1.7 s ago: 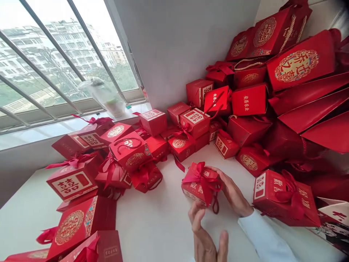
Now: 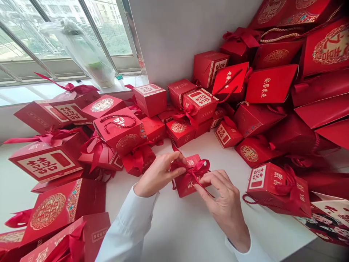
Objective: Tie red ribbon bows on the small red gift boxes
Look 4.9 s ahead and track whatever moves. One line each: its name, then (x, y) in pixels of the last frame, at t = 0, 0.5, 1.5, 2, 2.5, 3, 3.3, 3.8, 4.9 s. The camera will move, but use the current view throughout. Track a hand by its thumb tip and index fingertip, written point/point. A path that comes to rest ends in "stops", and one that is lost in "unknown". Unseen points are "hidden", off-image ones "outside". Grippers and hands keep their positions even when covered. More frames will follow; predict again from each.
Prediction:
left hand: (184, 168)/(187, 168) (174, 164)/(184, 162) (174, 161)/(185, 158) (175, 161)/(183, 158) (179, 173)/(170, 184) (183, 181)/(177, 190) (177, 179)/(172, 190) (178, 199)/(173, 208) (181, 199)/(174, 206)
right hand: (199, 182)/(201, 189) (204, 181)/(210, 194) (203, 182)/(211, 195) (203, 181)/(212, 193) (195, 171)/(191, 168) (191, 172)/(189, 169) (191, 172)/(190, 172) (190, 174)/(189, 174) (203, 160)/(197, 159)

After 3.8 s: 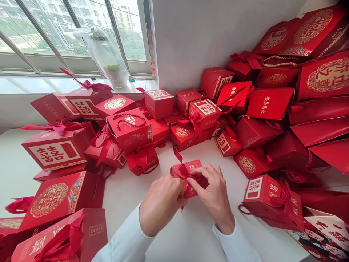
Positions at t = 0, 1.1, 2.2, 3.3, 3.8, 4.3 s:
left hand: (178, 199)/(174, 207) (182, 200)/(175, 205) (180, 177)/(182, 174) (185, 173)/(178, 176) (188, 165)/(182, 169) (190, 164)/(189, 164)
right hand: (191, 177)/(191, 176) (204, 164)/(199, 163) (204, 164)/(199, 164) (205, 164)/(199, 163) (209, 166)/(203, 164) (198, 177)/(192, 171)

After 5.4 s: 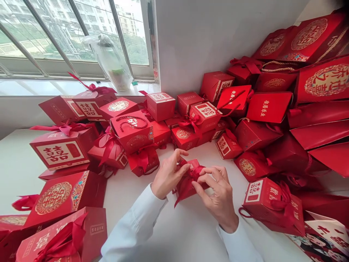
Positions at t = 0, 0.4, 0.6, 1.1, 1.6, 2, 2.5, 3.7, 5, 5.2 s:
left hand: (190, 164)/(190, 158) (190, 164)/(190, 159) (189, 163)/(190, 159) (188, 162)/(190, 158) (192, 178)/(194, 177) (193, 177)/(196, 180) (193, 176)/(196, 179) (190, 177)/(191, 170) (191, 182)/(187, 181) (188, 183)/(189, 181)
right hand: (196, 179)/(196, 183) (193, 173)/(191, 177) (195, 177)/(193, 181) (193, 176)/(194, 179) (208, 171)/(199, 167) (202, 164)/(196, 162) (208, 171)/(206, 167) (196, 170)/(199, 176) (202, 170)/(203, 176) (201, 170)/(203, 176)

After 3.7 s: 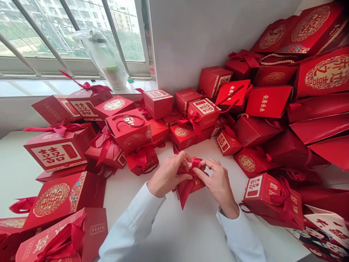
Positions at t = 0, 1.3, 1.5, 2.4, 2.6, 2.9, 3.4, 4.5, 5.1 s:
left hand: (190, 175)/(190, 168) (190, 180)/(186, 179) (188, 181)/(188, 179) (183, 187)/(187, 191) (190, 182)/(194, 178) (190, 181)/(195, 180) (193, 171)/(194, 173) (184, 162)/(180, 170) (183, 161)/(181, 167)
right hand: (195, 168)/(198, 173) (201, 168)/(202, 174) (200, 167)/(202, 174) (201, 166)/(201, 171) stops

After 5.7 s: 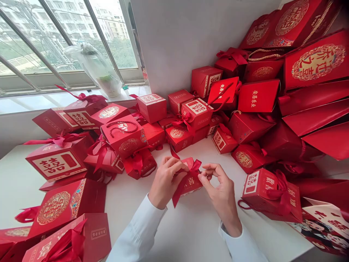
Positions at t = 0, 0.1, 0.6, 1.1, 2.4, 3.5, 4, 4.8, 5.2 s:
left hand: (185, 170)/(189, 174) (184, 171)/(188, 172) (172, 176)/(172, 166) (173, 197)/(176, 165) (175, 166)/(171, 170) (182, 168)/(182, 169) (189, 175)/(189, 174) (178, 170)/(178, 172) (176, 165)/(177, 163)
right hand: (201, 175)/(203, 170) (200, 178)/(201, 173) (203, 167)/(203, 162) (194, 174)/(186, 170) (194, 165)/(194, 163) (193, 161)/(194, 153) (192, 162)/(193, 153) (193, 164)/(191, 155) (188, 172)/(185, 172)

